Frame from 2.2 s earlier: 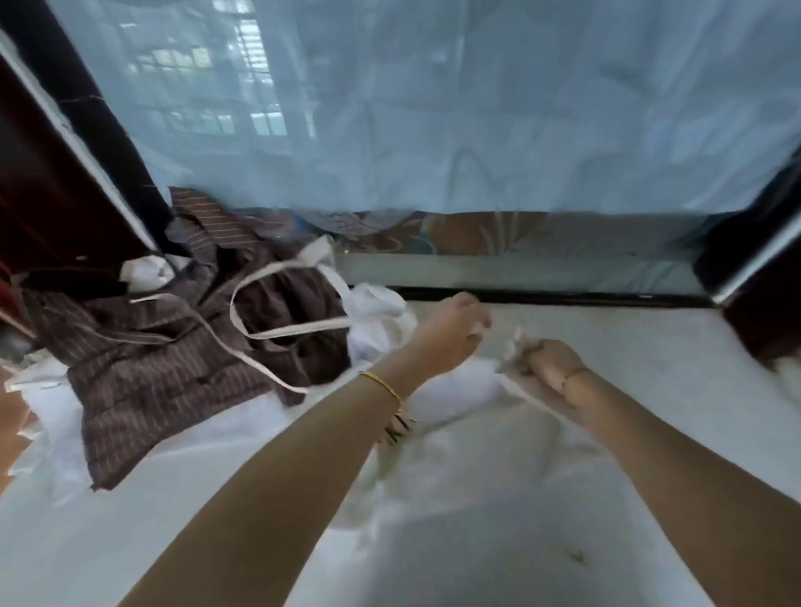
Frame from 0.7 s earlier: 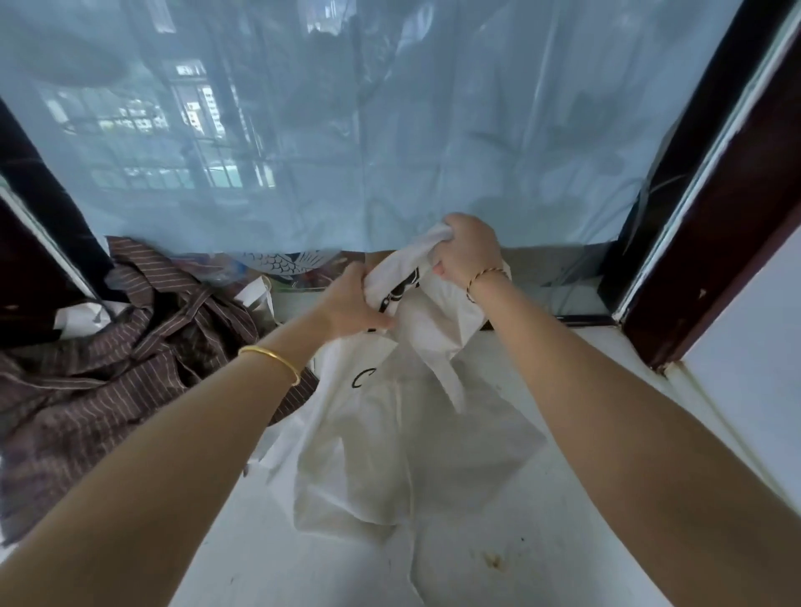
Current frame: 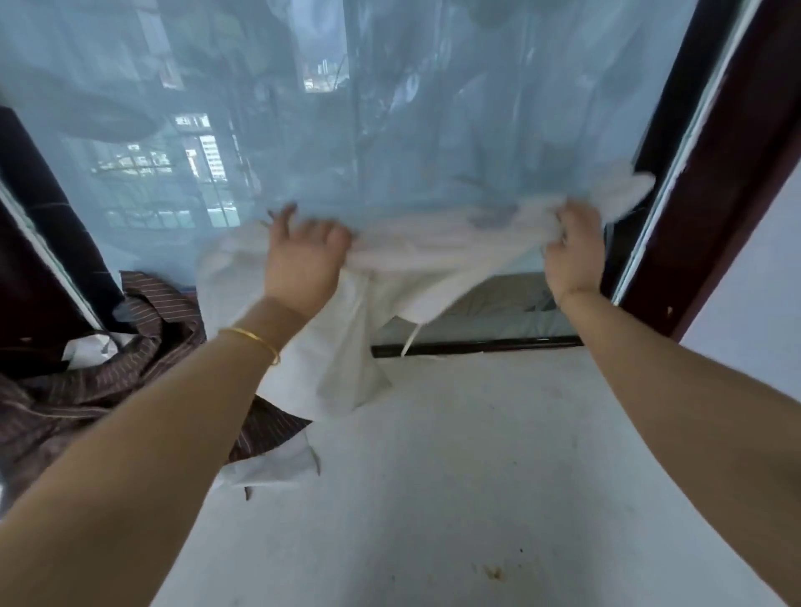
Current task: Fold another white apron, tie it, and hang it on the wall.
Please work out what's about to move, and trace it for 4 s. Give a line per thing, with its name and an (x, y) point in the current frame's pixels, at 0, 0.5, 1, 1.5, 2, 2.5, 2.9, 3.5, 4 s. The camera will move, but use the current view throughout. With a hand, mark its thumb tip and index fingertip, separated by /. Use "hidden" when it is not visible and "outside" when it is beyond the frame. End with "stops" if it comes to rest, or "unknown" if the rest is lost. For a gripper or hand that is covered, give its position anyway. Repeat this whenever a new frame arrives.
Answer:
white apron with cooking print: (376, 275) (451, 462) (460, 478) (457, 428) (444, 433) (458, 437) (462, 527) (457, 548) (447, 545)
left hand: (323, 247)/(335, 235) (421, 532)/(429, 500) (416, 521)/(410, 503) (388, 359)/(403, 327) (364, 436)/(343, 407) (336, 439)/(307, 447) unknown
right hand: (558, 241)/(548, 221) (535, 515)/(520, 504) (489, 502)/(493, 503) (503, 379)/(516, 361) (436, 469)/(455, 448) (462, 505)/(456, 504) (469, 484)/(472, 496) (423, 459)/(421, 444) (407, 471)/(408, 447)

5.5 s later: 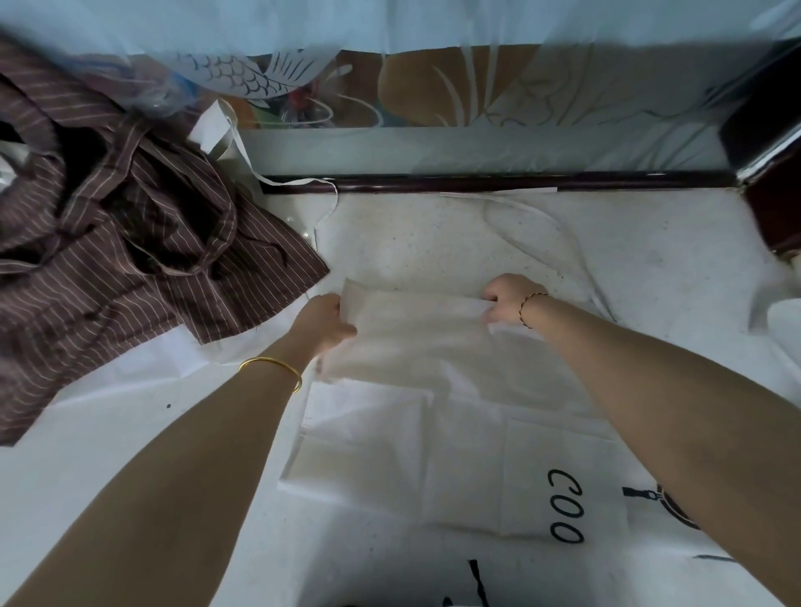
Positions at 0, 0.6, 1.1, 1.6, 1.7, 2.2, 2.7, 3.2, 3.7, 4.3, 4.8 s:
white apron with cooking print: (507, 419) (497, 407) (496, 405) (494, 398) (494, 398) (490, 390) (478, 360) (516, 366) (507, 356) (524, 358) (532, 366)
left hand: (344, 329)/(342, 320) (327, 321)/(319, 314) (327, 313)/(302, 309) (391, 296)/(386, 276) (450, 309)/(450, 288) (474, 342)/(481, 299) (641, 393)/(655, 353) (625, 408)/(645, 352) (630, 366)/(643, 349) (626, 368)/(663, 351) (698, 414)/(736, 405)
right hand: (488, 319)/(496, 312) (469, 296)/(497, 298) (476, 298)/(503, 296) (510, 283)/(509, 267) (560, 300)/(563, 280) (612, 356)/(610, 328) outside outside outside outside outside

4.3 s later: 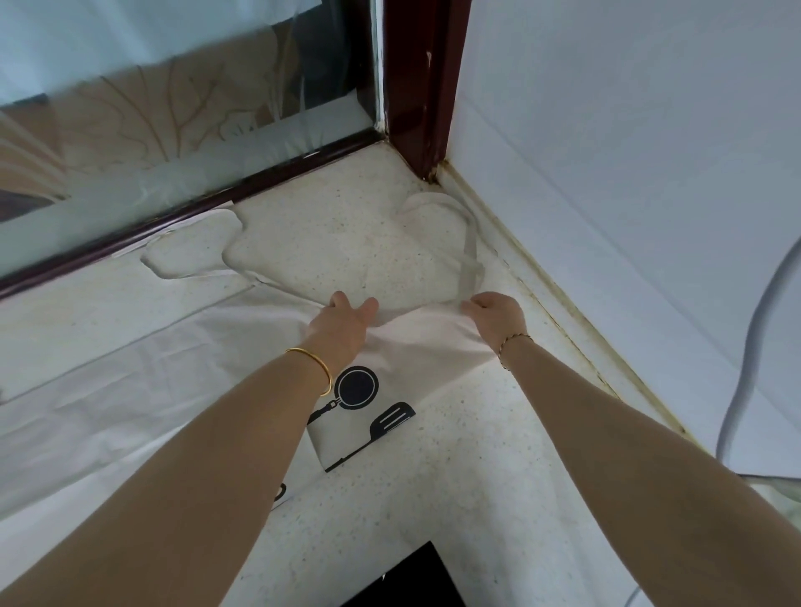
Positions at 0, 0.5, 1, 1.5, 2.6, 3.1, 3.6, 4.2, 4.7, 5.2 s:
white apron with cooking print: (213, 382) (224, 385) (229, 388) (226, 390) (225, 383) (198, 411) (215, 427) (209, 419) (243, 430) (252, 369)
left hand: (336, 334)/(363, 303) (394, 343)/(420, 319) (391, 347)/(430, 310) (384, 350)/(433, 308) (388, 310)/(387, 281) (308, 380)/(310, 360) (299, 504)/(292, 409) (257, 485)/(260, 447) (77, 565)/(113, 531) (59, 427)/(83, 417)
right hand: (466, 303)/(481, 318) (500, 329)/(511, 335) (497, 331)/(508, 340) (481, 278)/(487, 263) (430, 225)/(428, 234) (395, 362)/(392, 353) (359, 473)/(339, 376) (365, 403)/(335, 378) (375, 369)/(383, 363) (331, 282)/(319, 283)

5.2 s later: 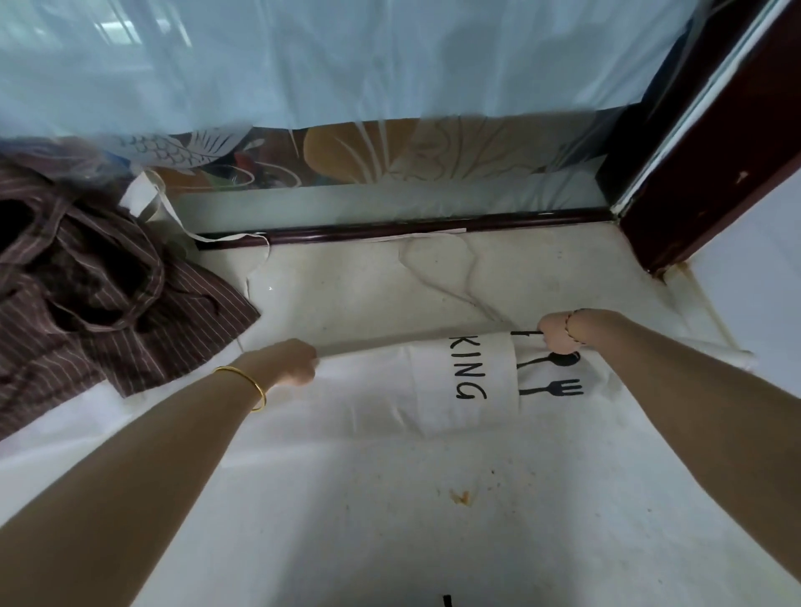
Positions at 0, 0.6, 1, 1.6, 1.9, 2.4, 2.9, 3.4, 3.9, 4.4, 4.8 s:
white apron with cooking print: (457, 382) (453, 373) (450, 370) (451, 374) (450, 374) (451, 380) (446, 384) (440, 384) (427, 389) (434, 388) (437, 381)
left hand: (301, 360)/(308, 358) (303, 345)/(304, 345) (303, 347)/(302, 346) (289, 347)/(286, 344) (283, 356)/(277, 346) (281, 353)/(284, 349) (360, 339)/(368, 332) (391, 347)/(405, 326) (506, 415)/(522, 342) (543, 393)/(528, 338) (538, 414)/(528, 345)
right hand: (550, 335)/(550, 334) (518, 333)/(526, 340) (484, 330)/(495, 329) (479, 321)/(492, 325) (478, 322)/(487, 310) (482, 333)/(489, 330) (496, 342)/(497, 339) (504, 330)/(511, 320) (575, 373)/(584, 349) (662, 380)/(659, 395) (668, 377)/(683, 388)

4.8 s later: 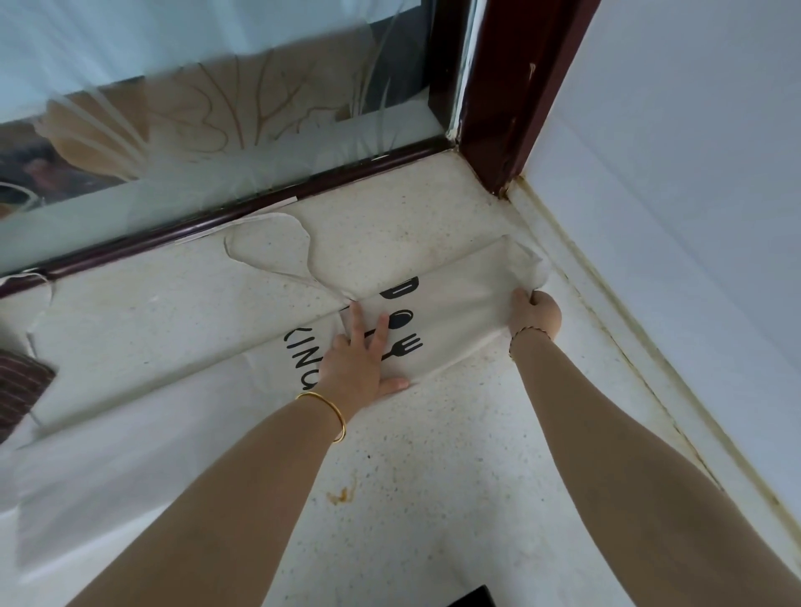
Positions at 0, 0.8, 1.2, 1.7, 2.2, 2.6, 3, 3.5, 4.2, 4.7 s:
white apron with cooking print: (290, 382) (254, 404) (239, 424) (227, 419) (239, 405) (263, 409) (297, 404) (282, 392) (289, 390) (280, 394)
left hand: (409, 378)/(384, 308) (190, 309)/(258, 325) (236, 372)/(230, 370) (241, 398)/(229, 382) (209, 369)/(220, 352) (246, 376)/(239, 363) (295, 414)/(305, 410) (239, 406)/(272, 397) (137, 438)/(78, 428) (125, 440)/(117, 428)
right hand: (519, 300)/(529, 309) (303, 409)/(295, 384) (347, 373)/(324, 335) (332, 364)/(344, 318) (322, 361)/(331, 323) (331, 366)/(342, 326) (333, 387)/(324, 359) (303, 388)/(317, 345) (173, 451)/(168, 383) (172, 487)/(160, 376)

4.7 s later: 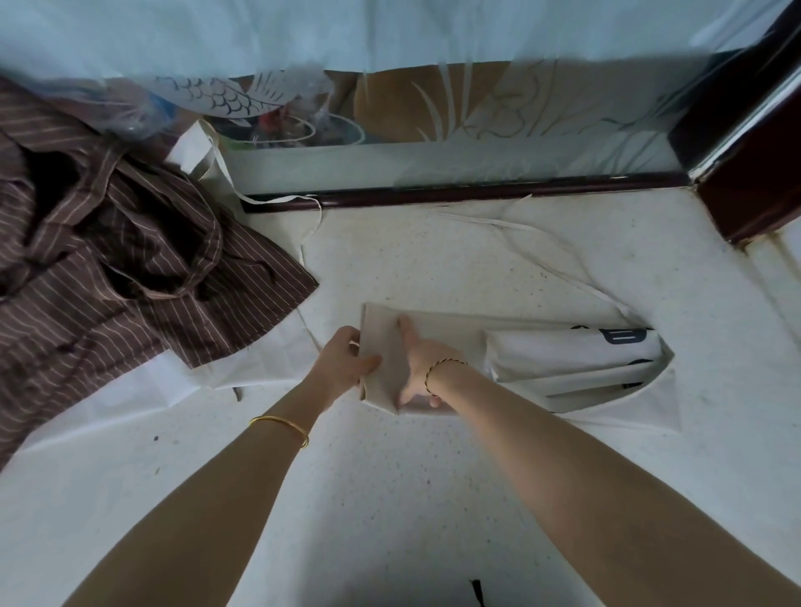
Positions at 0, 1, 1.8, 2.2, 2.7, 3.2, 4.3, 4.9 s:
white apron with cooking print: (513, 363) (595, 372) (624, 395) (636, 402) (624, 397) (627, 396) (606, 407) (612, 403)
left hand: (377, 356)/(369, 344) (452, 386)/(496, 376) (555, 465)/(554, 444) (580, 433)/(565, 422) (586, 431)/(591, 399) (584, 456)/(595, 428) (571, 421)/(548, 400) (577, 451)/(588, 417)
right hand: (398, 409)/(401, 313) (527, 412)/(505, 387) (630, 493)/(623, 506) (683, 465)/(688, 490) (666, 458)/(676, 465) (636, 474)/(652, 463) (662, 433)/(669, 446) (637, 469)/(664, 435)

